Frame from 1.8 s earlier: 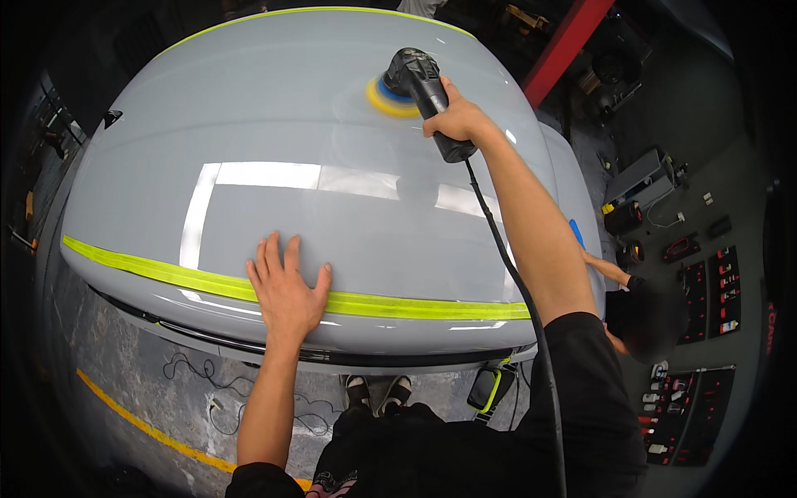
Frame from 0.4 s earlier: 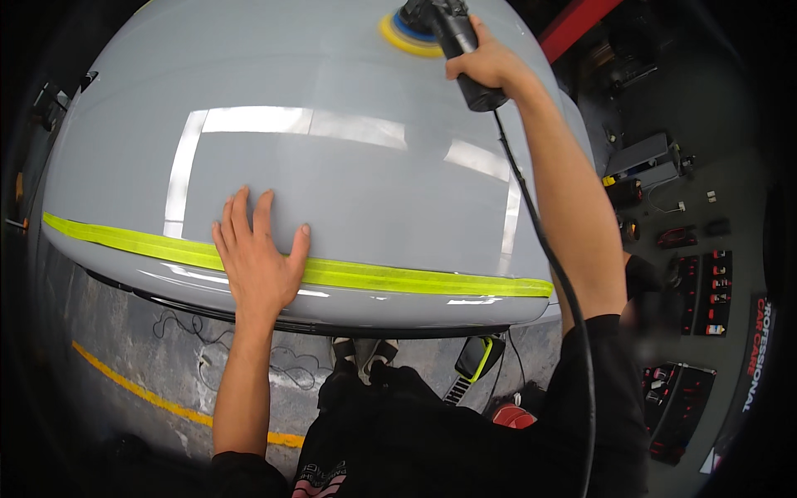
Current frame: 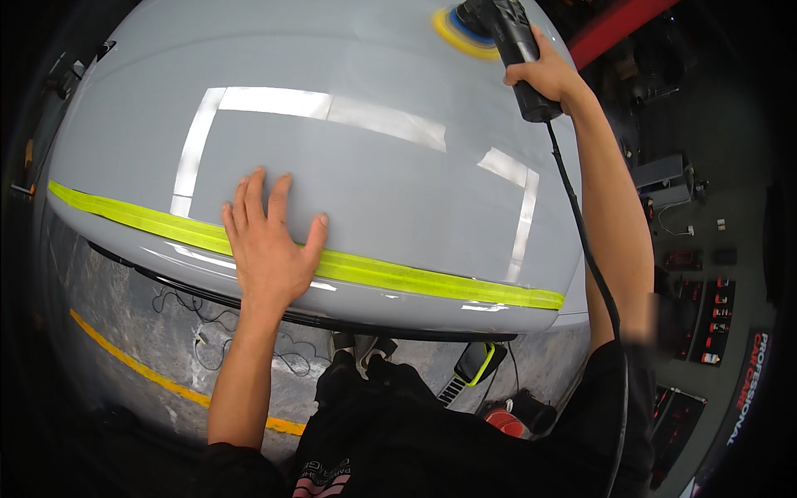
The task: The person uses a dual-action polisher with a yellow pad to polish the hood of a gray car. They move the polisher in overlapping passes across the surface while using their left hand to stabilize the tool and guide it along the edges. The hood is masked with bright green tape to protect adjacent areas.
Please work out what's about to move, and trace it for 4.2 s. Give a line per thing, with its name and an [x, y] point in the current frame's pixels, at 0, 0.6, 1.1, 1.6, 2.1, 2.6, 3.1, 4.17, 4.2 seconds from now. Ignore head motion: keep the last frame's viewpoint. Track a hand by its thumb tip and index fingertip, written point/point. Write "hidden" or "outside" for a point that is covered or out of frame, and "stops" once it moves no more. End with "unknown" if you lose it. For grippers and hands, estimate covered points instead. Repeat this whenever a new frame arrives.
black polisher with yellow pad: [509, 35] [532, 52] [548, 65] [499, 32] [500, 31] [508, 36] [511, 37] [530, 50] [530, 50]
right hand: [510, 81]/[529, 26] [535, 98]/[558, 50] [546, 107]/[570, 66] [499, 75]/[524, 28] [498, 74]/[526, 30] [503, 79]/[531, 33] [506, 80]/[534, 35] [527, 94]/[555, 50] [528, 95]/[556, 51]

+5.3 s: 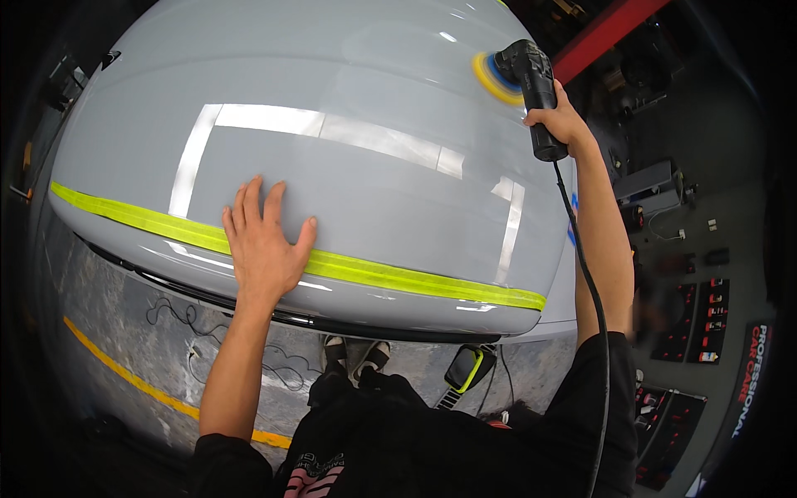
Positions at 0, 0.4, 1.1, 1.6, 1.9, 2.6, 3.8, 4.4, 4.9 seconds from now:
black polisher with yellow pad: [532, 83] [538, 88] [523, 74] [462, 42] [428, 30] [518, 70] [443, 48] [540, 89] [570, 106]
left hand: [303, 223]/[277, 185] [303, 223]/[275, 186] [302, 225]/[275, 188] [304, 228]/[276, 190] [298, 227]/[272, 190] [297, 228]/[273, 190] [317, 237]/[291, 194] [448, 288]/[435, 243] [443, 293]/[430, 243]
right hand: [529, 121]/[553, 81] [534, 124]/[556, 85] [520, 109]/[546, 75] [457, 81]/[486, 39] [419, 73]/[451, 26] [514, 108]/[540, 67] [442, 90]/[467, 37] [537, 126]/[557, 80] [566, 138]/[585, 104]

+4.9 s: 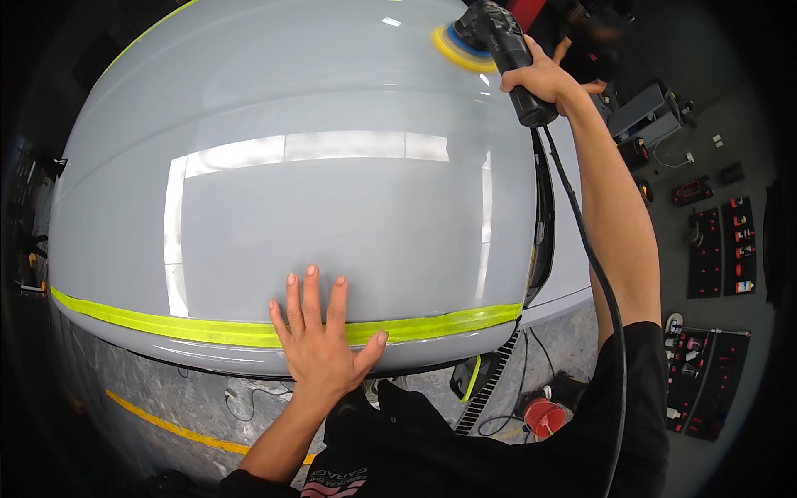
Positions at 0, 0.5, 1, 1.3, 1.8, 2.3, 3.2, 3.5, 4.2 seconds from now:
black polisher with yellow pad: [503, 45] [457, 38] [507, 39] [498, 40] [481, 46] [532, 59] [538, 71] [555, 82] [549, 82]
left hand: [376, 330]/[340, 280] [383, 331]/[345, 281] [397, 344]/[348, 291] [397, 347]/[348, 291] [382, 343]/[340, 290] [376, 350]/[332, 296] [366, 352]/[323, 297] [365, 352]/[322, 296] [356, 341]/[314, 283]
right hand: [507, 87]/[525, 37] [472, 77]/[486, 24] [521, 81]/[530, 32] [505, 78]/[523, 28] [488, 81]/[511, 24] [537, 97]/[563, 52] [536, 101]/[558, 52] [556, 115]/[580, 75] [553, 110]/[569, 75]

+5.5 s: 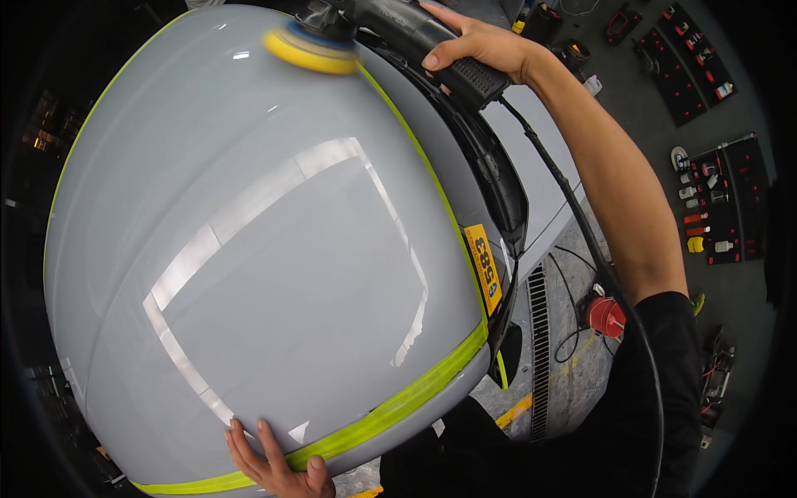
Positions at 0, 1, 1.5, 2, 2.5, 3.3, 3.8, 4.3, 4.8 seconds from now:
black polisher with yellow pad: [392, 25] [423, 58] [441, 79] [459, 111] [489, 158] [518, 228] [533, 257] [532, 277] [538, 286]
left hand: [319, 457]/[262, 420] [309, 448]/[255, 418] [306, 445]/[251, 415] [307, 441]/[253, 411] [303, 437]/[251, 408] [299, 424]/[251, 401] unknown
right hand: [428, 65]/[416, 13] [466, 119]/[456, 44] [483, 148]/[477, 65] [507, 199]/[500, 106] [527, 251]/[529, 148] [544, 332]/[565, 222] [543, 362]/[575, 264] [527, 385]/[571, 286] [520, 391]/[572, 297]

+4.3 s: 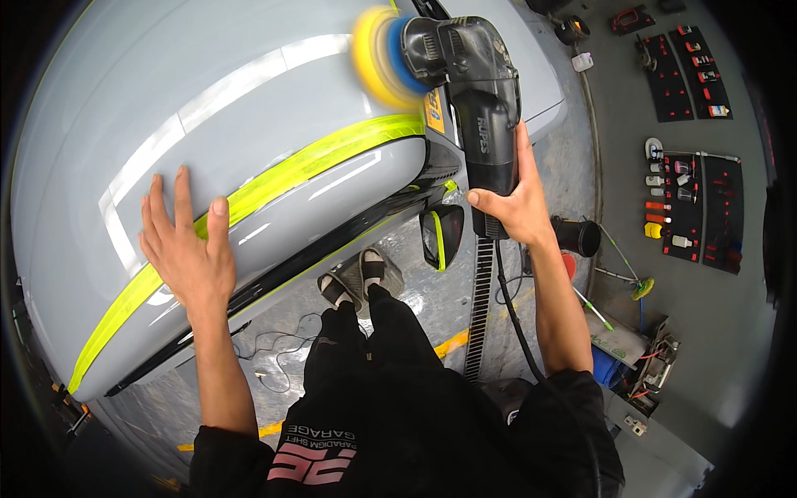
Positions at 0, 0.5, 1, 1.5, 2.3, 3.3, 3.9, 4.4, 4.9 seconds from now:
black polisher with yellow pad: [471, 85] [476, 94] [464, 80] [448, 60] [428, 66] [412, 64] [377, 66] [366, 75] [343, 83]
left hand: [213, 198]/[180, 170] [221, 198]/[182, 169] [270, 207]/[236, 168] [562, 108]/[538, 86] [344, 181]/[288, 141] [361, 213]/[324, 157] [377, 233]/[349, 166] stops
right hand: [464, 197]/[512, 116] [457, 201]/[512, 127] [454, 196]/[516, 113] [481, 199]/[507, 139] [463, 197]/[501, 82] [462, 195]/[492, 70] [433, 209]/[467, 75] [425, 220]/[458, 88] [412, 223]/[437, 86]

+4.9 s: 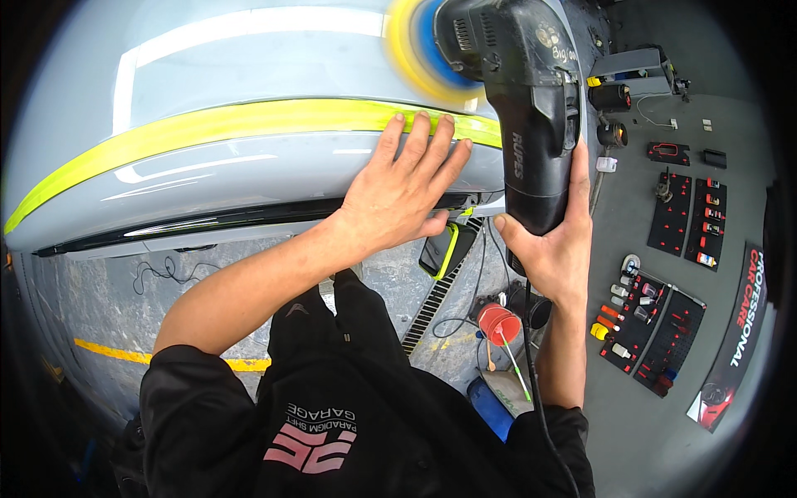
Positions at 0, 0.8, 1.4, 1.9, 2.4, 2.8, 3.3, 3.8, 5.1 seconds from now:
black polisher with yellow pad: [521, 85] [499, 79] [478, 72] [469, 67] [520, 80] [530, 92] [516, 85] [494, 73] [454, 48]
left hand: [436, 212]/[463, 146] [441, 212]/[463, 144] [443, 215]/[460, 143] [442, 215]/[458, 144] [440, 212]/[465, 145] [439, 211]/[467, 145] [441, 208]/[465, 144] [447, 212]/[465, 142] [454, 216]/[479, 146]
right hand: [505, 217]/[578, 135] [492, 218]/[564, 128] [478, 217]/[549, 118] [474, 213]/[544, 110] [499, 217]/[575, 135] [499, 222]/[579, 152] [491, 218]/[575, 142] [479, 222]/[560, 133] [458, 214]/[540, 107]

